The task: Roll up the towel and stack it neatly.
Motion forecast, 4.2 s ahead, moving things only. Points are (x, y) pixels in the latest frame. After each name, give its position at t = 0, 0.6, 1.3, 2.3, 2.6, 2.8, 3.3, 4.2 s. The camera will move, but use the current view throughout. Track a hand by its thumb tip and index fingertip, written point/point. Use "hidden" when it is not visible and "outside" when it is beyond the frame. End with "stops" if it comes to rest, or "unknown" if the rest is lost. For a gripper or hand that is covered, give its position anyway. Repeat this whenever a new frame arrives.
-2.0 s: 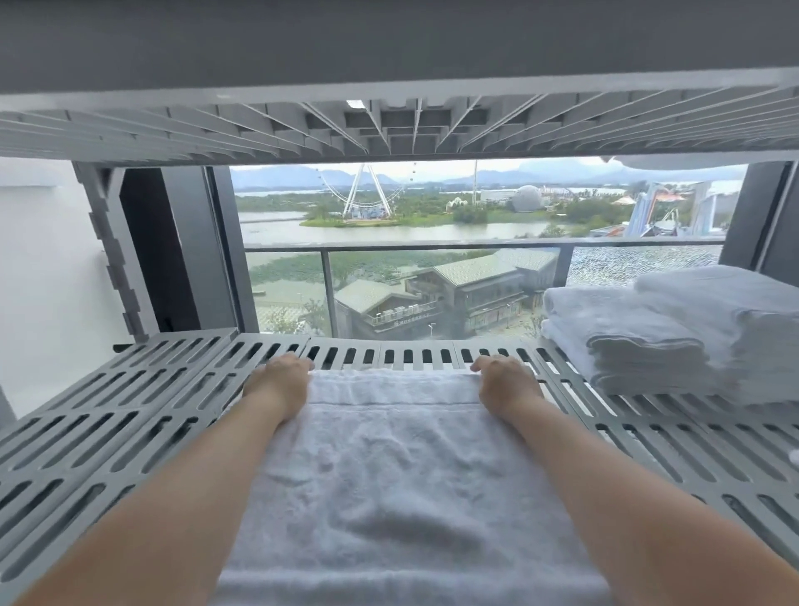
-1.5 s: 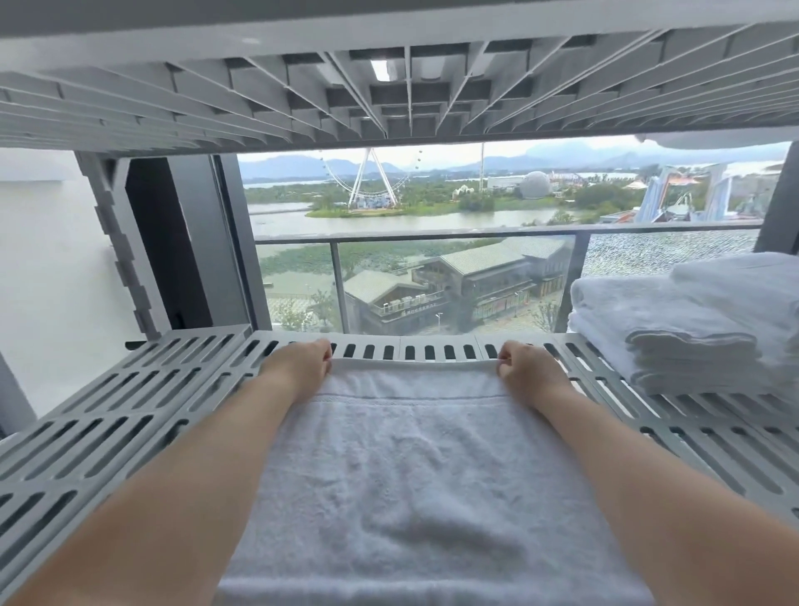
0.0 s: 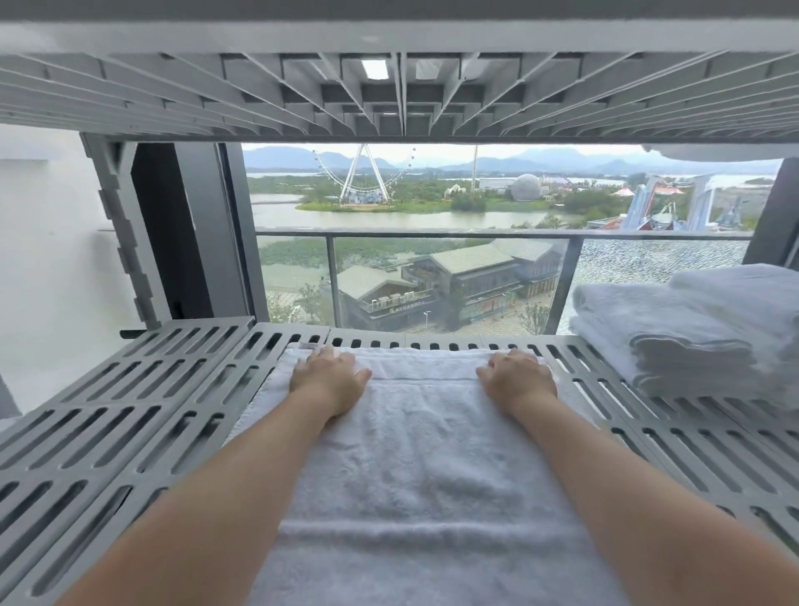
white towel: (422, 475) (416, 514) (444, 582) (437, 583) outside (453, 592) (434, 474) (423, 431)
left hand: (365, 369)/(347, 362) (382, 417)/(366, 392) outside/(390, 572) outside outside outside (282, 400)/(301, 398) (330, 397)/(326, 405)
right hand: (485, 367)/(495, 369) (438, 430)/(443, 414) outside outside outside outside/(671, 590) (636, 428)/(601, 404) (514, 413)/(526, 414)

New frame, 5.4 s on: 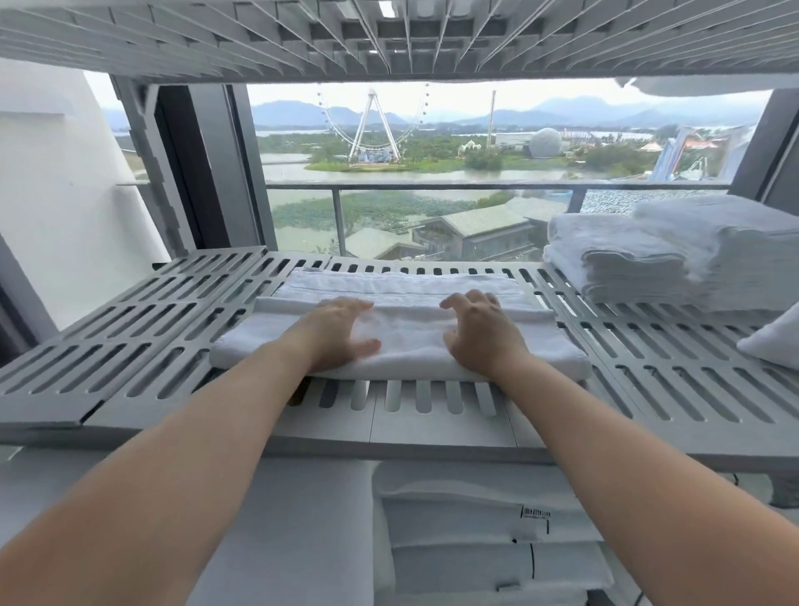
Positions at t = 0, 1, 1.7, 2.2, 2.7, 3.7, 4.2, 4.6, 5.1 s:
white towel: (399, 325) (399, 343) (400, 337) (402, 332) (400, 332) (407, 346) (405, 346) (405, 330) (401, 327)
left hand: (377, 339)/(369, 299) (339, 297)/(333, 300) (350, 293)/(333, 302) (343, 310)/(339, 314) (338, 314)/(337, 322) (367, 276)/(365, 265) (361, 263)/(358, 266) (350, 249)/(347, 255) (340, 255)/(333, 261)
right hand: (451, 331)/(446, 305) (467, 311)/(485, 321) (463, 302)/(494, 304) (471, 311)/(494, 318) (468, 314)/(490, 329) (454, 274)/(440, 267) (448, 277)/(445, 269) (459, 258)/(458, 256) (490, 273)/(483, 269)

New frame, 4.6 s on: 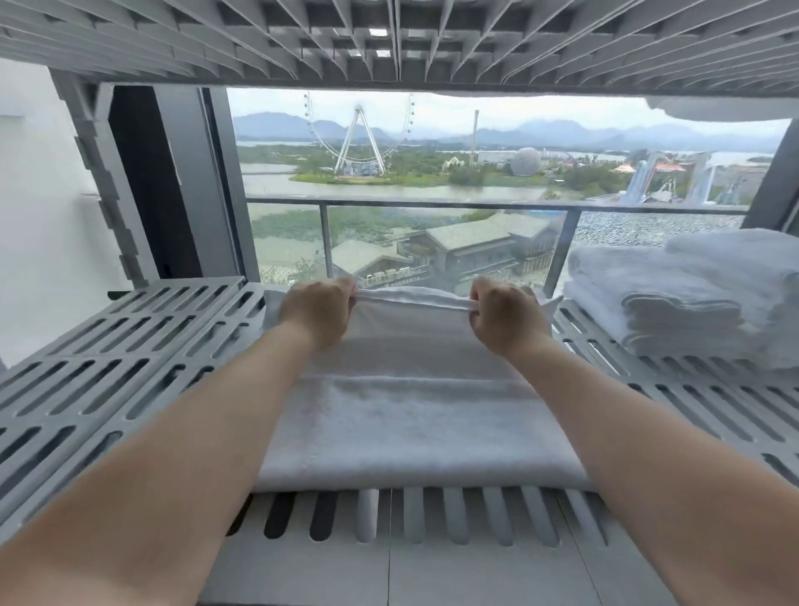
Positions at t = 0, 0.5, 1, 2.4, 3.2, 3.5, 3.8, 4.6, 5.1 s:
white towel: (415, 390) (417, 400) (425, 432) (439, 436) (408, 424) (410, 426) (415, 421) (406, 423) (422, 426)
left hand: (348, 290)/(343, 296) (340, 308)/(330, 315) (292, 435)/(292, 446) (238, 456)/(287, 450) (383, 404)/(366, 367) (382, 401)/(363, 358) (385, 403)/(365, 359) (530, 430)/(495, 375) (508, 424)/(491, 396)
right hand: (480, 302)/(478, 300) (528, 330)/(517, 323) (569, 437)/(538, 429) (640, 436)/(603, 437) (423, 387)/(428, 364) (430, 381)/(447, 352) (503, 385)/(515, 360) (566, 389)/(582, 389) (555, 343)/(565, 351)

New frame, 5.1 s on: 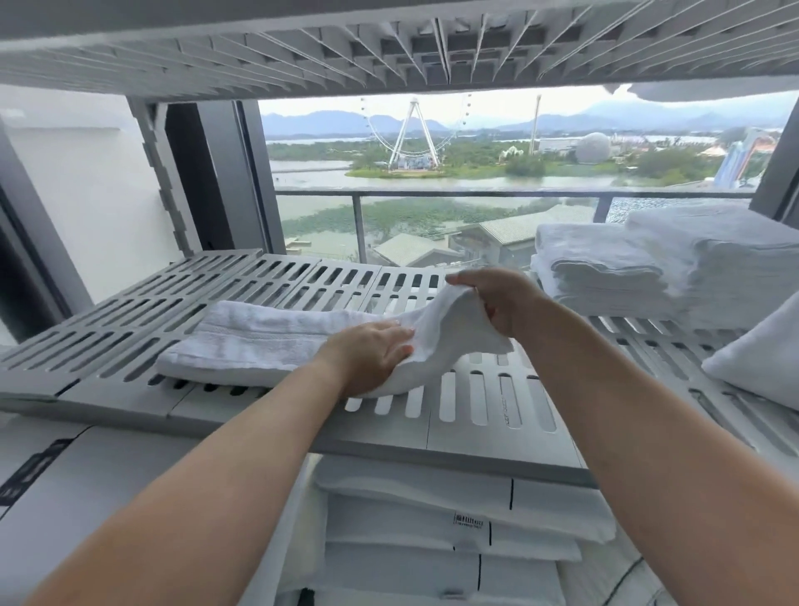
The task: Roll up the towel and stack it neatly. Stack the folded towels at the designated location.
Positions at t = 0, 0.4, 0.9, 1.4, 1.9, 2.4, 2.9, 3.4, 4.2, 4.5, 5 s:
white towel: (343, 340) (318, 345) (239, 347) (267, 345) (272, 339) (283, 346) (299, 348) (335, 351) (491, 292) (668, 258) (757, 202)
left hand: (408, 344)/(411, 330) (317, 347)/(329, 332) (187, 281)/(224, 304) (209, 312)/(232, 307) (205, 270)/(241, 299) (246, 310)/(254, 296) (262, 326)/(247, 319) (327, 349)/(331, 316) (479, 286)/(467, 246) (649, 258)/(623, 218) (737, 200)/(713, 162)
right hand: (442, 284)/(451, 291) (324, 240)/(340, 237) (198, 299)/(211, 295) (219, 311)/(248, 300) (181, 332)/(209, 308) (311, 309)/(369, 300) (315, 314)/(332, 262) (360, 327)/(408, 350) (515, 293)/(536, 281) (703, 250)/(739, 218) (790, 183)/outside

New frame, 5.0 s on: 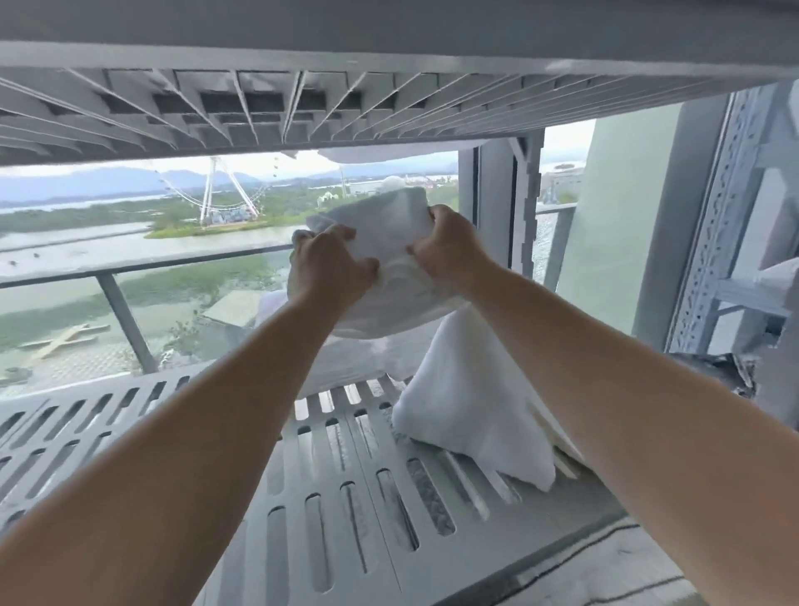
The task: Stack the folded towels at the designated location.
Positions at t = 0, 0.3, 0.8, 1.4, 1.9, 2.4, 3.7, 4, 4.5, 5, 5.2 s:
white towel: (387, 262) (407, 242) (403, 255) (400, 257) stops
white towel with a faint yellow stain: (481, 400) (481, 400) (481, 400) (481, 400) (481, 400) (481, 400) (453, 438) (318, 451) outside outside (16, 517)
left hand: (373, 263)/(349, 228) (394, 230)/(376, 203) (396, 245)/(382, 241) (424, 257)/(380, 264) (437, 291)/(408, 255) (425, 274)/(414, 273) (419, 413)/(403, 423) (233, 438)/(197, 431) outside outside outside
right hand: (406, 242)/(425, 219) (424, 224)/(445, 214) (434, 241)/(442, 245) (448, 252)/(440, 254) (438, 265)/(419, 257) (459, 247)/(447, 252) (526, 406)/(517, 409) (407, 401)/(389, 391) (68, 458)/(74, 413) (72, 425)/(106, 367) (47, 466)/(80, 431)

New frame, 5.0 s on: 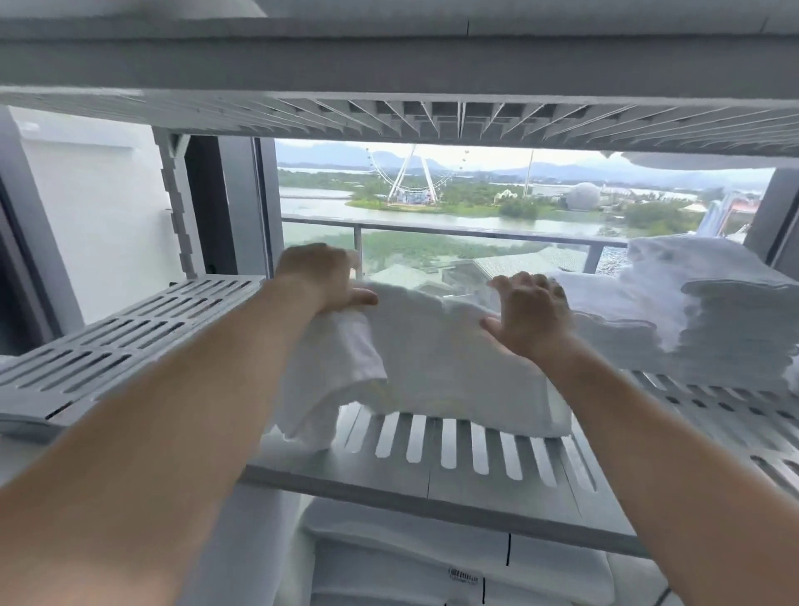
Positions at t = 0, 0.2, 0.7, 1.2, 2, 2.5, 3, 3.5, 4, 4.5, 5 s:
white towel with a faint yellow stain: (418, 356) (402, 368) (413, 377) (393, 425) (415, 449) (371, 435) (389, 432) (401, 411) (401, 400) (392, 402) (380, 410)
left hand: (383, 301)/(347, 279) (373, 337)/(351, 335) (358, 373)/(353, 368) (387, 371)/(354, 369) (291, 389)/(317, 400) (272, 325)/(289, 330) (307, 394)/(302, 386) (364, 364)/(363, 351) (388, 338)/(380, 321) (345, 356)/(321, 350) (405, 333)/(397, 329)
right hand: (479, 320)/(496, 290) (436, 342)/(445, 327) (402, 338)/(412, 350) (454, 367)/(460, 368) (322, 298)/(309, 287) (317, 381)/(337, 372) (403, 393)/(399, 382) (424, 301)/(412, 301) (473, 293)/(459, 301) (420, 271)/(424, 270) (421, 358)/(436, 350)

